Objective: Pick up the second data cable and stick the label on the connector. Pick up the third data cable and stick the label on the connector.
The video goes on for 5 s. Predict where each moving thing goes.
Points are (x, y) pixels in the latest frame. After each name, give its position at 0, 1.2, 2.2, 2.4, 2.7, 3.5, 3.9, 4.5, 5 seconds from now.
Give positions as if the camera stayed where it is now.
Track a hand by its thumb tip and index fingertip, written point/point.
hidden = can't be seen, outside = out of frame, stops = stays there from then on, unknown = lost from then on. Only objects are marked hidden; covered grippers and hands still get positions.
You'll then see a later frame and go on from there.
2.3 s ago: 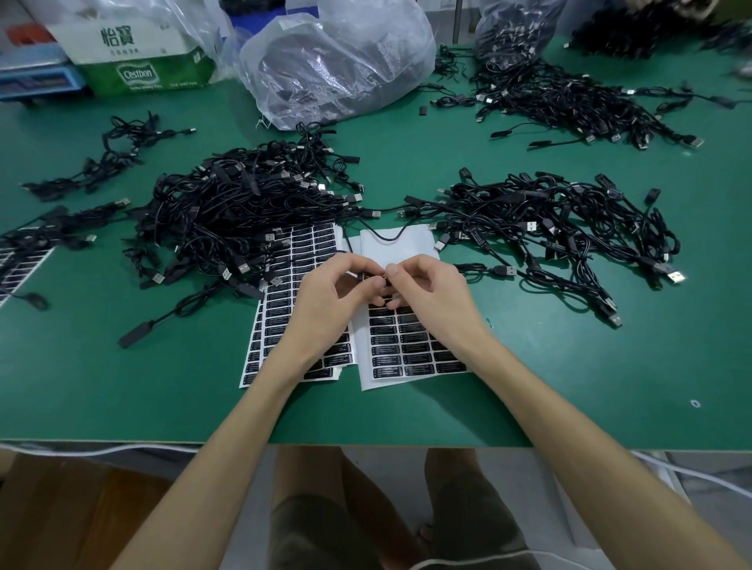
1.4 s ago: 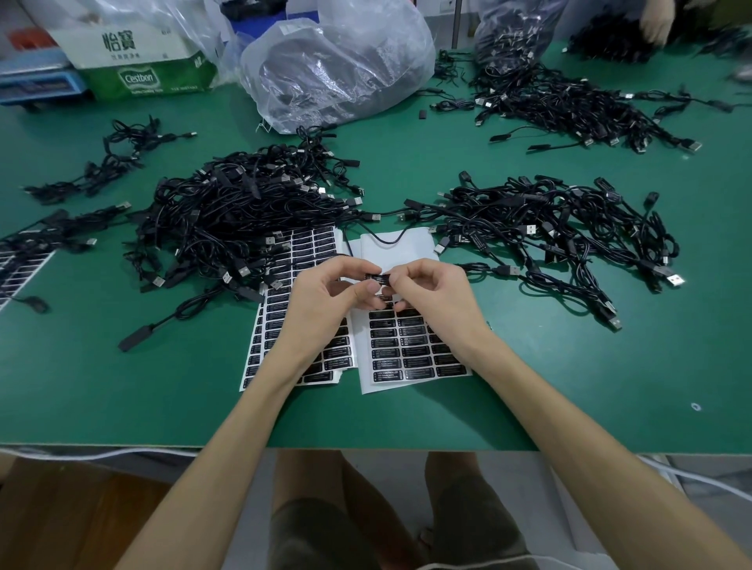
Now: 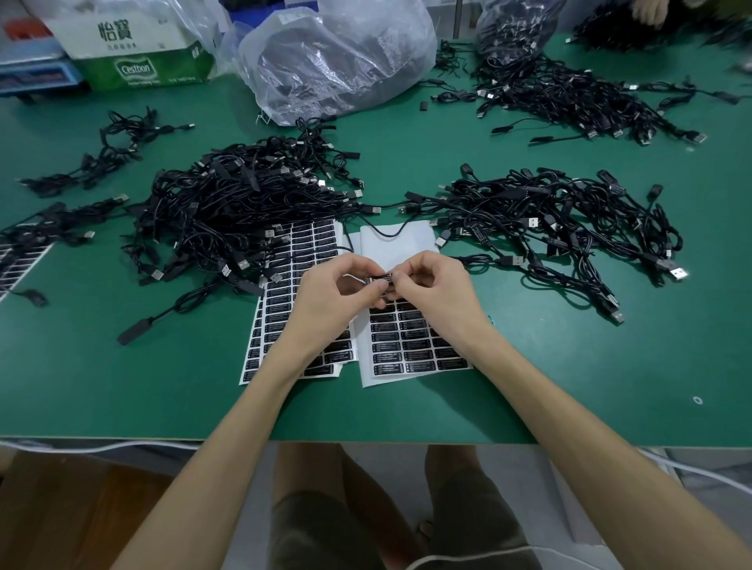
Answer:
black USB data cable: (470, 262) (469, 262) (472, 264) (472, 264) (471, 264) (423, 238) (418, 236) (412, 254) (410, 255)
left hand: (384, 286)/(380, 276) (379, 284)/(379, 277) (388, 284)/(378, 277) (385, 287)/(377, 278) (383, 284)/(378, 279) (379, 276)/(386, 281) (397, 302)/(394, 303) (255, 244)/(247, 239) (224, 232)/(239, 222)
right hand: (398, 278)/(397, 281) (395, 282)/(396, 284) (406, 280)/(398, 273) (401, 282)/(396, 274) (393, 280)/(395, 272) (429, 245)/(433, 240) (422, 251)/(433, 222) (430, 252)/(432, 231) (434, 254)/(427, 237)

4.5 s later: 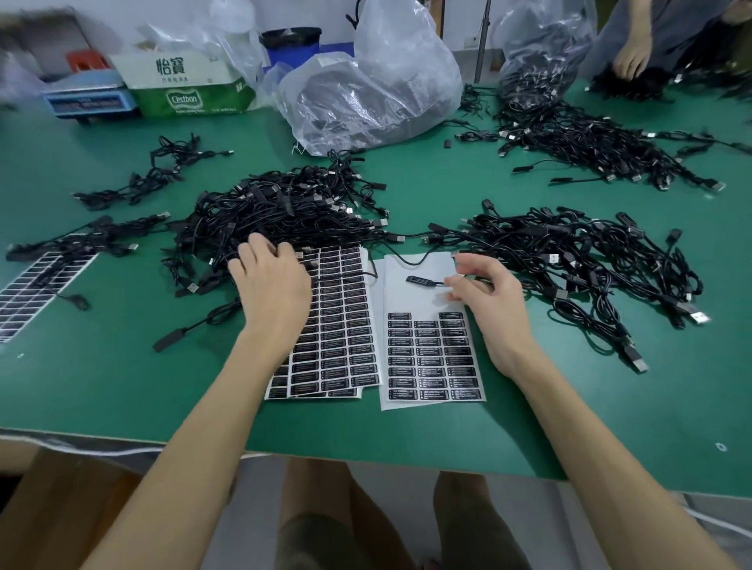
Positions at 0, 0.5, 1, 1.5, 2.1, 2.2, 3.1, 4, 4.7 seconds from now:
black USB data cable: (439, 283) (437, 284) (420, 275) stops
black USB data cable: hidden (289, 270) (453, 287) (461, 308) (458, 327) (459, 337) (390, 338) (379, 341) (377, 344)
left hand: (287, 265)/(280, 259) (260, 252)/(274, 243) (445, 321)/(455, 315) (392, 258)/(405, 265) (406, 276)/(402, 293) (405, 275)/(406, 293) (391, 264)/(399, 276) (414, 284)/(409, 283) (420, 294)/(419, 283)
right hand: (452, 282)/(455, 262) (456, 284)/(450, 268) (453, 266)/(440, 278) (446, 286)/(440, 291) (422, 293)/(424, 295) (422, 292)/(423, 297) (420, 294)/(419, 280) (415, 304)/(422, 289) (424, 301)/(422, 285)

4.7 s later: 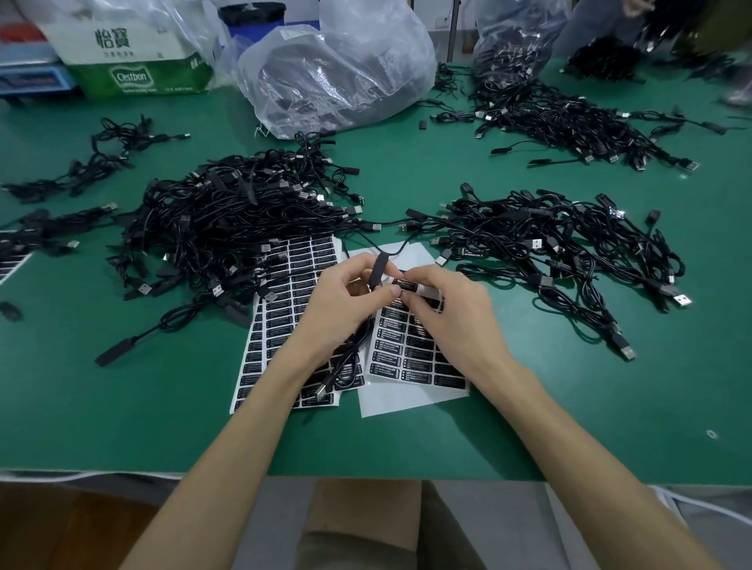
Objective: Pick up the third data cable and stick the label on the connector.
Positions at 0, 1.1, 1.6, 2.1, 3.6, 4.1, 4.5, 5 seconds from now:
black USB data cable: (355, 343) (365, 326) (388, 314) (387, 319) (393, 318) (400, 305) (406, 314) (433, 309)
small black label: (405, 286) (411, 237) (409, 240) (406, 243) (408, 259) (412, 247) (413, 234) (394, 259)
left hand: (399, 287)/(398, 275) (360, 242)/(378, 252) (399, 246)/(399, 253) (396, 248)/(401, 253) (398, 255)/(401, 264) (379, 245)/(391, 241) (394, 252)/(393, 246) (387, 249)/(388, 249)
right hand: (404, 294)/(401, 276) (412, 248)/(415, 247) (412, 253)/(412, 244) (409, 254)/(408, 226) (413, 252)/(410, 245) (421, 246)/(420, 238) (423, 242)/(417, 225) (400, 267)/(389, 247)

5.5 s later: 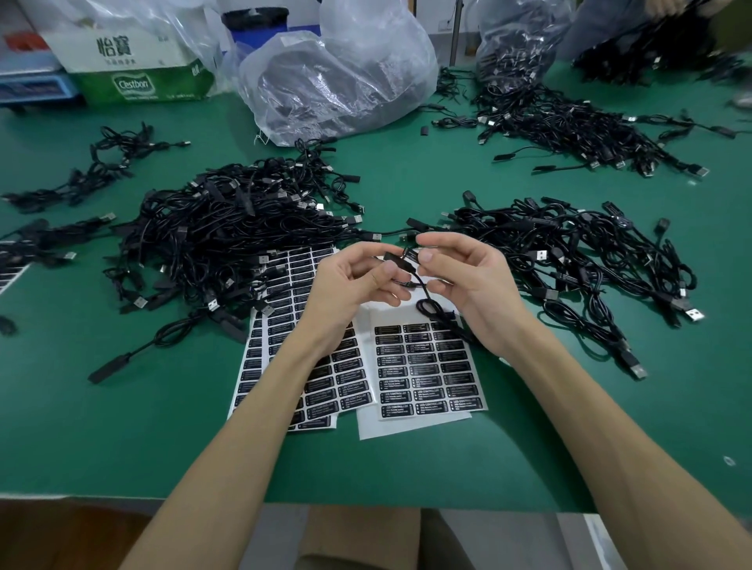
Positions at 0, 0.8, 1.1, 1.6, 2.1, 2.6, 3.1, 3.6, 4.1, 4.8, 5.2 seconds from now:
small black label: (410, 253) (401, 263) (401, 265) (394, 264) (403, 268) stops
right hand: (422, 260)/(418, 242) (415, 266)/(413, 252) (414, 266)/(413, 251) (406, 267)/(402, 249) (416, 269)/(418, 255) stops

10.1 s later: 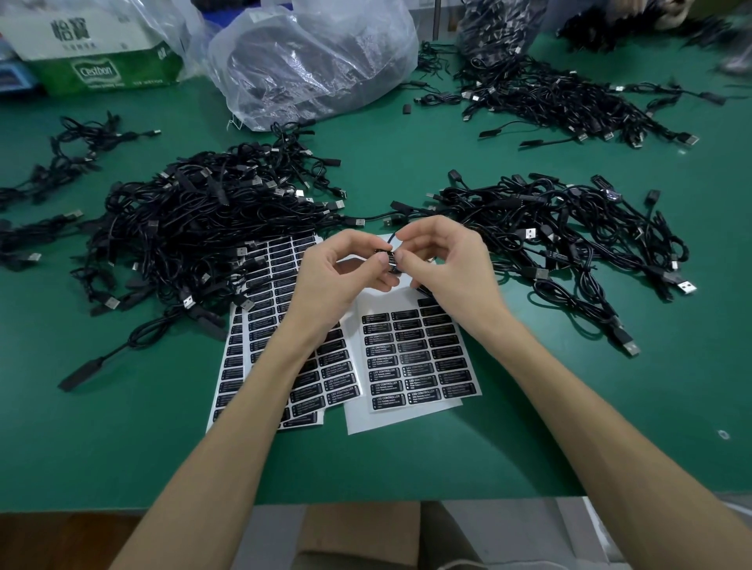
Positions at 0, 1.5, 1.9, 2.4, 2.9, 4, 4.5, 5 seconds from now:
black USB data cable: (423, 290) (418, 294) (416, 298) (415, 300) (416, 300) (416, 305) (420, 308) (431, 301)
small black label: (389, 255) (380, 257) (377, 258) (373, 260) (372, 257) (375, 264) (383, 266) (392, 247)
left hand: (385, 259)/(385, 250) (392, 267)/(382, 253) (387, 269)/(382, 256) (381, 266)/(380, 260) (381, 262)/(380, 259) (364, 244)/(385, 265) (379, 256)/(386, 268) (363, 253)/(378, 261)
right hand: (401, 256)/(402, 240) (399, 272)/(391, 262) (400, 278)/(391, 268) (398, 280)/(387, 267) (397, 264)/(388, 265) (389, 267)/(392, 274) (392, 263)/(394, 274) (411, 245)/(411, 252)

